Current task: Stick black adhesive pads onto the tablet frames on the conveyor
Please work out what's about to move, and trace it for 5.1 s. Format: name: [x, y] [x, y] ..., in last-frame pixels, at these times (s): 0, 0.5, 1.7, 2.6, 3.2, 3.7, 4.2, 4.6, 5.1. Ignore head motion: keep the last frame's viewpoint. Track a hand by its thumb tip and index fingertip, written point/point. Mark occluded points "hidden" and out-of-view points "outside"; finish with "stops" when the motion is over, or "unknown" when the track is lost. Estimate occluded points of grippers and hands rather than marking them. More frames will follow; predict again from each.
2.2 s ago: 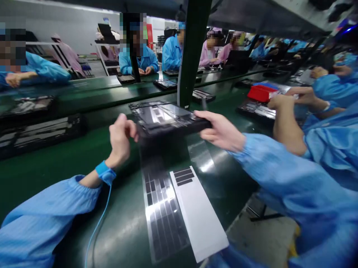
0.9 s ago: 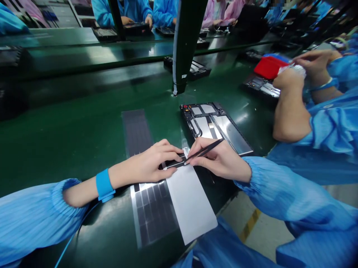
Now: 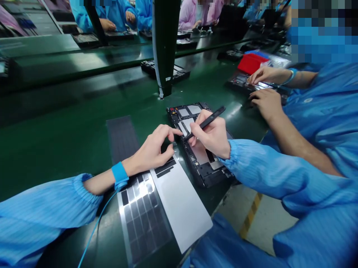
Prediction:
black tweezers: [207, 121] [214, 135] [156, 128] [187, 112] stops
left hand: [169, 147]/[171, 144] [172, 151]/[175, 154] [140, 165]/[134, 157] [174, 149]/[170, 149] [175, 153]/[176, 157] [177, 157]/[179, 162] stops
right hand: [188, 126]/[200, 129] [189, 133]/[200, 140] [141, 136]/[153, 138] [178, 112]/[186, 119] [179, 112]/[184, 118] stops

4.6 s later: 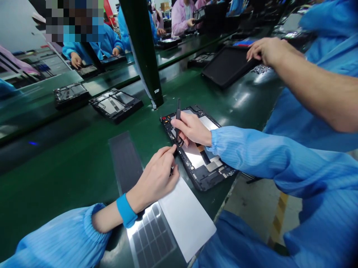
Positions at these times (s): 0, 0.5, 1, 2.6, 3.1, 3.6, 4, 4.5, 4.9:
black tablet frame: [115, 104] [115, 104] [115, 104] [85, 124] [130, 127] [197, 147] [184, 154] stops
black tweezers: [178, 119] [176, 118] [180, 112] hidden hidden [243, 131] [198, 144] [167, 159] [191, 141]
white backing sheet with black pads: [186, 214] [186, 214] [186, 214] [186, 214] [186, 214] [173, 191] [169, 203] [169, 200] [169, 200]
left hand: [175, 166]/[175, 169] [176, 165]/[177, 167] [183, 172]/[185, 168] unknown
right hand: [171, 121]/[175, 126] [169, 120]/[175, 124] [173, 111]/[179, 118] [104, 114]/[110, 118] [148, 102]/[160, 104] [232, 140]/[225, 131] [187, 128]/[191, 146] [160, 172]/[165, 170] [177, 144]/[186, 149]

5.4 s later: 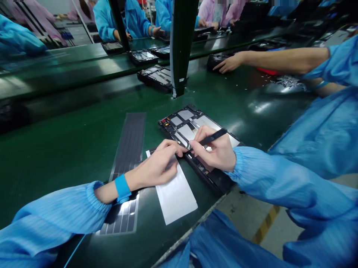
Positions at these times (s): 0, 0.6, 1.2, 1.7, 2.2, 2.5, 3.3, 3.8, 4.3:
black tweezers: [208, 139] [192, 127] [138, 146] [134, 147] [132, 143] [178, 113] [177, 123] [176, 123] [179, 118]
clear film sheet with black pads: [125, 171] [128, 173] [135, 178] stops
left hand: [173, 164]/[182, 161] [125, 158]/[129, 143] [136, 183]/[139, 140] [138, 189]/[143, 142] [138, 190]/[143, 144] [146, 169]/[142, 141] [174, 174]/[176, 177] [175, 171]/[176, 172] [181, 177]/[184, 171]
right hand: [192, 143]/[198, 149] [175, 139]/[179, 141] [124, 156]/[132, 157] [122, 157]/[126, 154] [115, 155]/[124, 151] [165, 117]/[174, 122] [170, 126]/[177, 130] [171, 126]/[176, 129] [173, 119]/[179, 124]

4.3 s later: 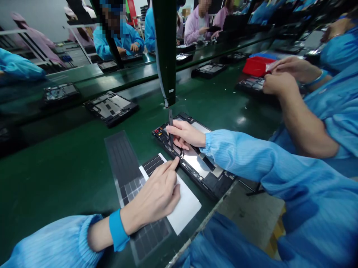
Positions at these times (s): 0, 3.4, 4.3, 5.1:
black tablet frame: [111, 107] [210, 150] [182, 144] [182, 144]
black tweezers: [171, 128] [242, 126] [166, 157] [195, 143]
left hand: [177, 186]/[180, 180] [112, 129]/[113, 132] [152, 172]/[152, 169] [168, 170]/[167, 168]
right hand: [165, 129]/[171, 133] [231, 145]/[232, 146] [158, 167]/[158, 164] [179, 148]/[188, 154]

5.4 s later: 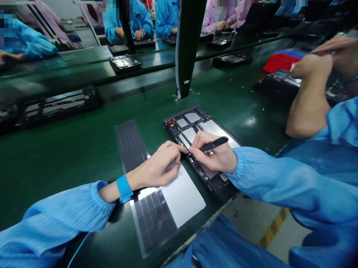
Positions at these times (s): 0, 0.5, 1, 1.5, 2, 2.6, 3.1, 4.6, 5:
black tweezers: [209, 146] [161, 148] [144, 155] [138, 159] [139, 158] [184, 128] stops
left hand: [176, 165]/[175, 168] [143, 152]/[143, 151] unknown
right hand: [191, 150]/[199, 155] [149, 162]/[156, 160] [133, 169]/[138, 168] [126, 172]/[132, 172] [124, 170]/[130, 171] [177, 132]/[184, 138] [178, 128]/[183, 134] [178, 124]/[184, 129] [178, 125]/[184, 131]

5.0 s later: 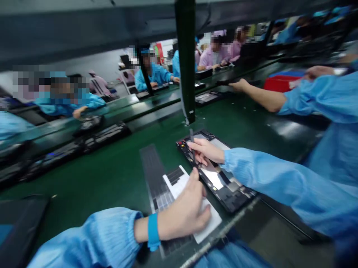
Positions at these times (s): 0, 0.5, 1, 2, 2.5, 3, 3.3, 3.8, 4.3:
black tablet frame: [215, 170] [219, 170] [220, 154] [146, 118] [145, 126] stops
black tweezers: [192, 145] [205, 133] [199, 135] [189, 139] [189, 139] [177, 144] [175, 152] [177, 149] [201, 153]
left hand: [207, 207]/[208, 198] [196, 162]/[188, 171] [197, 143]/[189, 148] [151, 118]/[150, 119] [170, 166]/[173, 155] [177, 191]/[182, 182] unknown
right hand: [187, 144]/[192, 149] [201, 137]/[208, 143] unknown

